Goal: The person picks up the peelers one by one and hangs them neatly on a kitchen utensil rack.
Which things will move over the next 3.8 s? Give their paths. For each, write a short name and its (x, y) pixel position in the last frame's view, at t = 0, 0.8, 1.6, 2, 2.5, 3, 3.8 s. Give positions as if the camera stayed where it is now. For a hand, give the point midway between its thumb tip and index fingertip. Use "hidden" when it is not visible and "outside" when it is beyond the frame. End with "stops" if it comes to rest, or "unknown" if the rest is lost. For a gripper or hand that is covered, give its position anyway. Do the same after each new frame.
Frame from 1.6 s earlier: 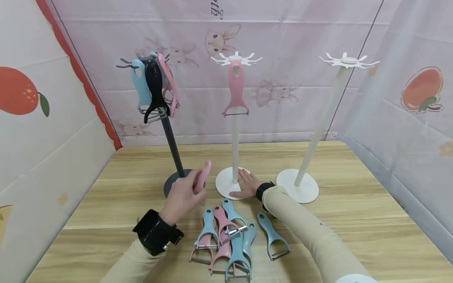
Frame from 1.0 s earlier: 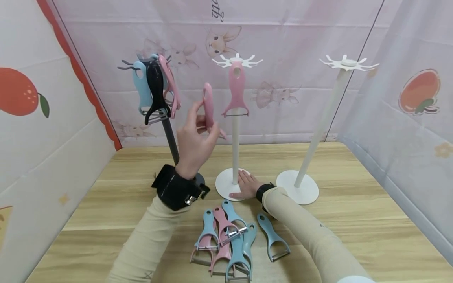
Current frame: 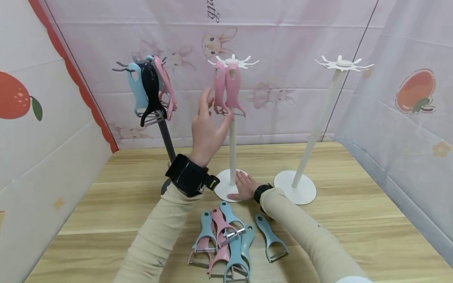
pink peeler: (202, 248) (202, 248) (204, 253) (203, 256) (194, 257) (199, 225) (207, 207)
light blue peeler: (206, 230) (206, 230) (206, 230) (209, 231) (206, 235) (208, 226) (207, 216)
left hand: (219, 101) (214, 179) (207, 227) (205, 226) (200, 229) (200, 215) (208, 209)

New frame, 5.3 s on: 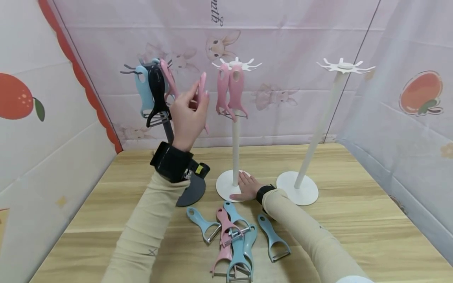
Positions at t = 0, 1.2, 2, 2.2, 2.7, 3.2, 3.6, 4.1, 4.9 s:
pink peeler: (202, 96) (218, 87) stops
pink peeler: (226, 225) (226, 225) (226, 225) (226, 225) (226, 231) (226, 231) (217, 224) (207, 136) (215, 80)
left hand: (201, 87) (209, 88) (221, 202) (223, 212) (225, 217) (224, 217) (220, 207) (204, 131) (209, 72)

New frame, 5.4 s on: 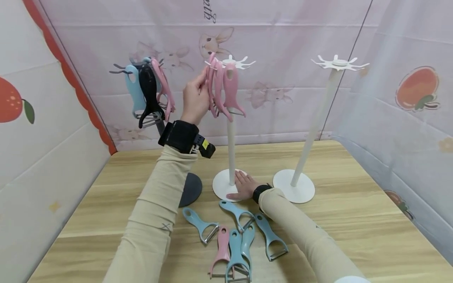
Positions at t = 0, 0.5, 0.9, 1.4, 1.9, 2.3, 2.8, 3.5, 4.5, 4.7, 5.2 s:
pink peeler: (211, 79) (214, 83) (216, 86) stops
light blue peeler: (200, 225) (200, 225) (200, 225) (200, 225) (200, 225) (202, 232) (200, 221) (200, 173) (203, 87) (206, 79) (229, 59)
left hand: (206, 72) (211, 79) (208, 103) (206, 154) (196, 204) (197, 219) (196, 216) (199, 174) (203, 90) (206, 80) (220, 73)

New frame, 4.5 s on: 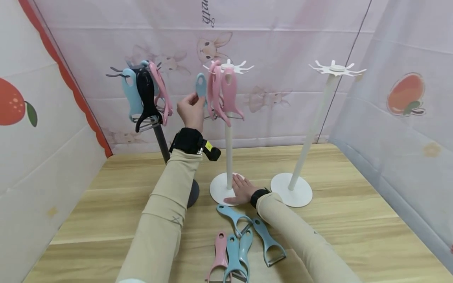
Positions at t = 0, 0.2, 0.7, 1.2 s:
light blue peeler: (201, 90) (204, 82) (227, 63) (229, 65)
left hand: (200, 94) (204, 83) (219, 76) (218, 85)

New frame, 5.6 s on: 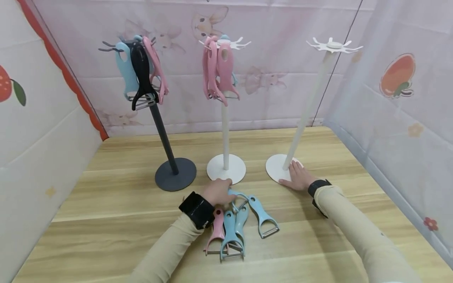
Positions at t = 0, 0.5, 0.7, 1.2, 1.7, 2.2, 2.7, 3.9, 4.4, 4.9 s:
light blue peeler: (236, 197) (228, 198) (222, 190) (256, 156) (299, 97) (318, 70) (324, 68) (325, 78) stops
left hand: (230, 190) (226, 193) (224, 190) (255, 161) (296, 113) (314, 91) (317, 88) (304, 112) (260, 155) (231, 206)

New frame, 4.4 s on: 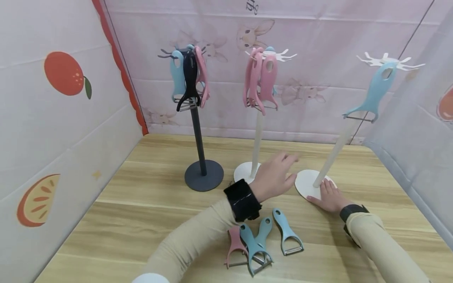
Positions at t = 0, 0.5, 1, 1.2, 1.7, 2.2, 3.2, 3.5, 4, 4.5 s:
light blue peeler: (253, 248) (253, 248) (255, 250) (255, 251) (246, 249) (250, 245) (321, 144) (334, 118) (353, 90) (366, 85)
left hand: (293, 167) (257, 214) (253, 230) (250, 234) (251, 234) (256, 230) (324, 131) (335, 108) (353, 89) (364, 79)

